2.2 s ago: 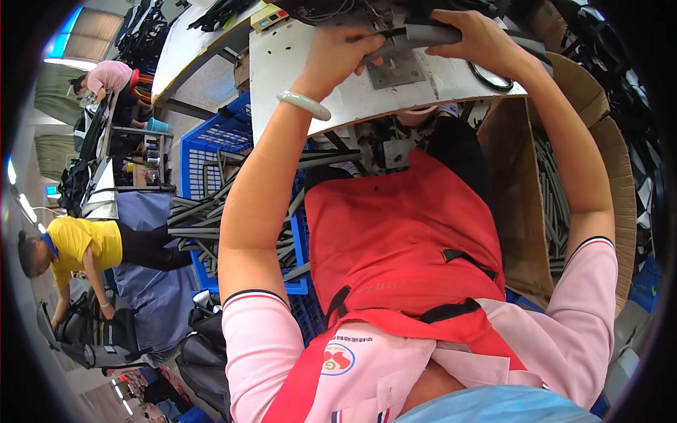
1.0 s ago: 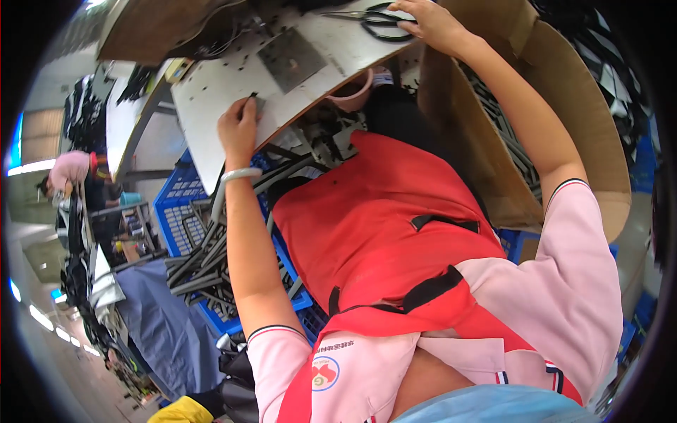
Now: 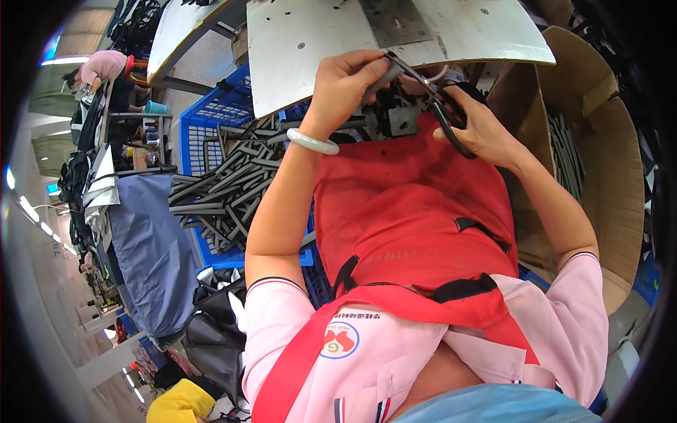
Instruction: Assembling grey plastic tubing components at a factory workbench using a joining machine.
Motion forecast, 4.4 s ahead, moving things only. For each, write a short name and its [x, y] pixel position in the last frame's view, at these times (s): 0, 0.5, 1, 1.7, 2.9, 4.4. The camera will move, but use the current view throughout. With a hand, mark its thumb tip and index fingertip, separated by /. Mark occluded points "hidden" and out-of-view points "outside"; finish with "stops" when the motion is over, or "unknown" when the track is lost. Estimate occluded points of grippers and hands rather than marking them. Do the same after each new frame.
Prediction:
black scissors: [436, 100] [459, 43] [465, 7] [484, 16] stops
grey tube with black strap: [383, 76] [386, 64] [379, 1] [454, 104] [468, 27] hidden
grey tube with black strap: hidden hidden hidden [284, 138] [311, 68] [358, 106]
left hand: [386, 62]/[387, 60] [390, 51]/[389, 50] outside [417, 124]/[405, 126] [404, 25]/[398, 22] [420, 50]/[416, 52]
right hand: [435, 134]/[443, 100] [462, 66]/[465, 57] [479, 18]/[480, 7] [479, 97]/[466, 88] [449, 32]/[448, 13] [414, 94]/[401, 74]

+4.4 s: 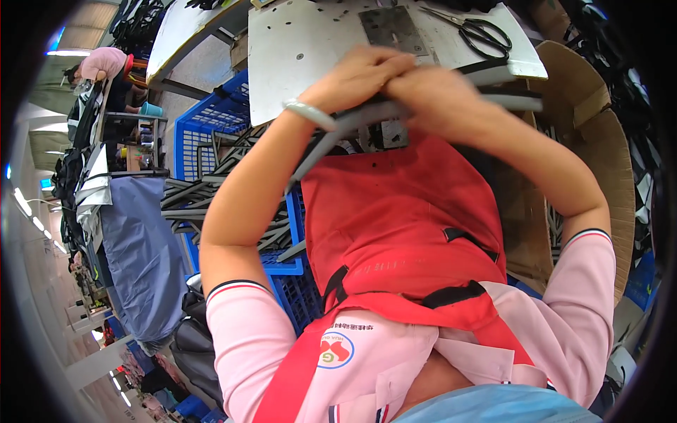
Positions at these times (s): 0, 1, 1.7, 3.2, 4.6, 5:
grey tube with black strap: [354, 118] [426, 16] hidden hidden hidden hidden
bundle of grey tubes: [481, 87] [469, 14] [451, 96] [472, 14] [483, 23] [478, 11]
grey tube with black strap: hidden [378, 23] [363, 109] [423, 14] hidden hidden
grey tube with black strap: hidden hidden hidden hidden [383, 38] [377, 25]
left hand: [419, 65]/[414, 67] [390, 14]/[390, 13] [403, 43]/[392, 45] [370, 16]/[368, 17] [394, 29]/[388, 30] [386, 13]/[386, 15]
right hand: [410, 108]/[398, 89] [461, 31]/[470, 11] [438, 100]/[424, 80] [462, 28]/outside [484, 40]/[478, 1] [477, 27]/outside

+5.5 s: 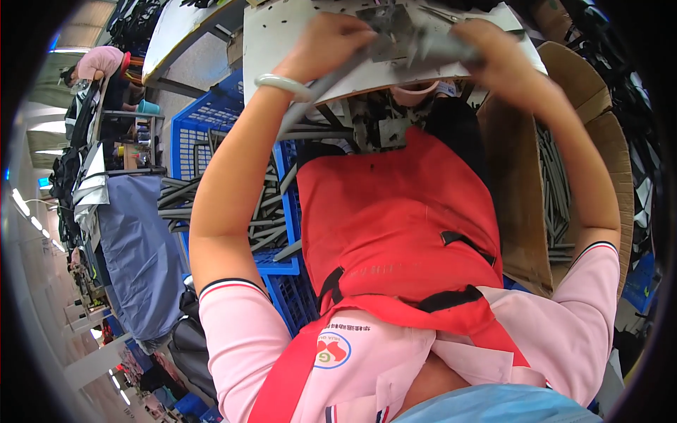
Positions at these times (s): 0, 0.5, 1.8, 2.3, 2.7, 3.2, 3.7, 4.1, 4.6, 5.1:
bundle of grey tubes: [455, 50] [444, 70] [511, 28] [436, 134] [449, 86] [496, 38] [490, 25] [491, 22] [508, 21] [595, 165]
grey tube with black strap: [323, 85] [402, 106] [437, 9] hidden hidden hidden hidden hidden hidden hidden
grey tube with black strap: hidden hidden [354, 19] [367, 117] [356, 128] [445, 45] hidden hidden hidden hidden
grey tube with black strap: hidden hidden hidden hidden hidden [290, 143] [293, 120] [301, 95] [297, 81] [301, 62]
left hand: [372, 33]/[370, 32] [375, 103]/[369, 113] [370, 4]/[376, 6] [411, 58]/[405, 56] [381, 107]/[378, 114] [392, 39]/[388, 37] [383, 15]/[384, 15] [368, 4]/[373, 7] [335, 1]/[343, 9] [302, 56]/[302, 60]
right hand: [462, 71]/[448, 45] [457, 91]/[446, 53] [492, 19]/[486, 8] [417, 136]/[404, 119] [465, 99]/[456, 69] [499, 60]/[488, 38] [493, 44]/[488, 31] [481, 26]/[479, 18] [501, 36]/[495, 25] [592, 146]/[589, 145]

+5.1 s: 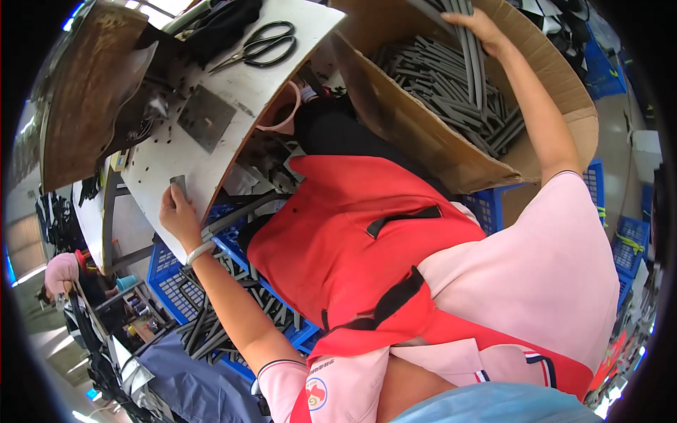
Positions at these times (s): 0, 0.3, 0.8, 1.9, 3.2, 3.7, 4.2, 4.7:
bundle of grey tubes: [463, 32] [462, 72] [435, 70] hidden hidden hidden hidden hidden
grey tube with black strap: [180, 188] [180, 182] [186, 184] [275, 260] [341, 195] [364, 247] [333, 205] [235, 66]
grey tube with black strap: hidden hidden hidden hidden hidden [340, 282] [290, 290] [169, 216]
left hand: [175, 185]/[180, 185] [174, 180]/[179, 182] [180, 185]/[184, 184] [312, 202]/[309, 200] [341, 245]/[337, 237] [350, 266]/[358, 264] [302, 256]/[313, 255] [188, 135]/[193, 132]
right hand: [443, 20]/[443, 21] [457, 74]/[463, 64] [435, 87]/[433, 78] [346, 175]/[345, 171] [373, 204]/[366, 203] [374, 241]/[335, 233] [342, 206]/[318, 200] [231, 87]/[209, 75]

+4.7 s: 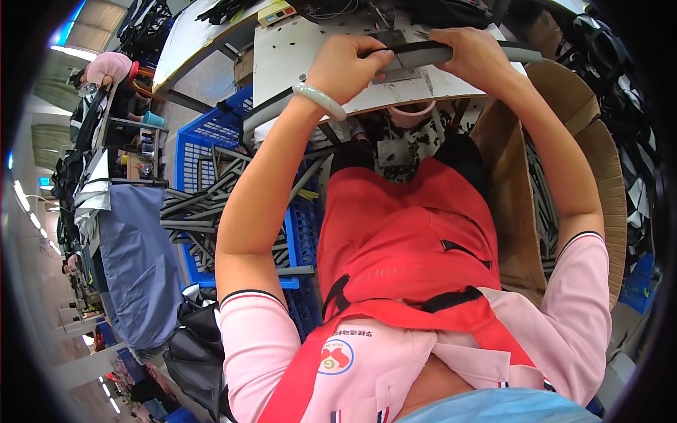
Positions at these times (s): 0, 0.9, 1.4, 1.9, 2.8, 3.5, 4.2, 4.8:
grey tube with black strap: [455, 52] [416, 26] hidden hidden hidden hidden hidden hidden
grey tube with black strap: [301, 93] [365, 39] [430, 104] [420, 88] [427, 70] hidden hidden hidden
grey tube with black strap: hidden hidden hidden [365, 84] [389, 79] [374, 48] [348, 52] [404, 93]
bundle of grey tubes: hidden hidden hidden [470, 81] [479, 66] [452, 35] [468, 28] [457, 73]
left hand: [390, 57]/[386, 58] [376, 30]/[376, 33] [427, 81]/[419, 73] [388, 96]/[381, 83] [397, 67]/[398, 71] [383, 37]/[381, 39] [360, 38]/[359, 43] [378, 99]/[378, 110]
right hand: [439, 61]/[431, 36] [422, 36]/[423, 22] [352, 146]/[348, 136] [458, 93]/[452, 62] [467, 71]/[452, 43] [446, 44]/[444, 28] [459, 39]/[452, 14] [459, 88]/[449, 56]

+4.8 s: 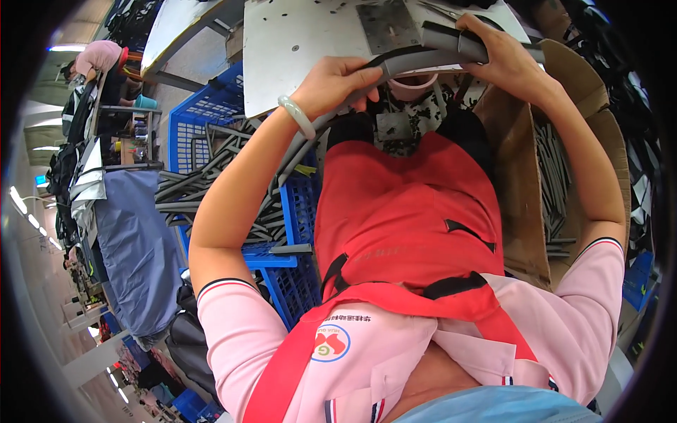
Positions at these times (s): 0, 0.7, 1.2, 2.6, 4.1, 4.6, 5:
grey tube with black strap: [407, 63] [431, 13] hidden hidden hidden hidden hidden
bundle of grey tubes: [465, 45] [473, 5] [463, 3] [483, 15] [433, 100] [506, 30] [508, 15]
grey tube with black strap: hidden hidden hidden hidden hidden [385, 48] [385, 24]
left hand: [379, 69]/[379, 81] [386, 11]/[383, 9] [364, 0]/[372, 9] [387, 12]/[381, 10] [413, 61]/[410, 62] [397, 40]/[393, 41] [391, 18]/[384, 17]
right hand: [468, 61]/[457, 27] [476, 29]/outside [466, 21]/outside [478, 32]/outside [421, 100]/[404, 85] [497, 44]/[487, 25] [519, 38]/[499, 21]

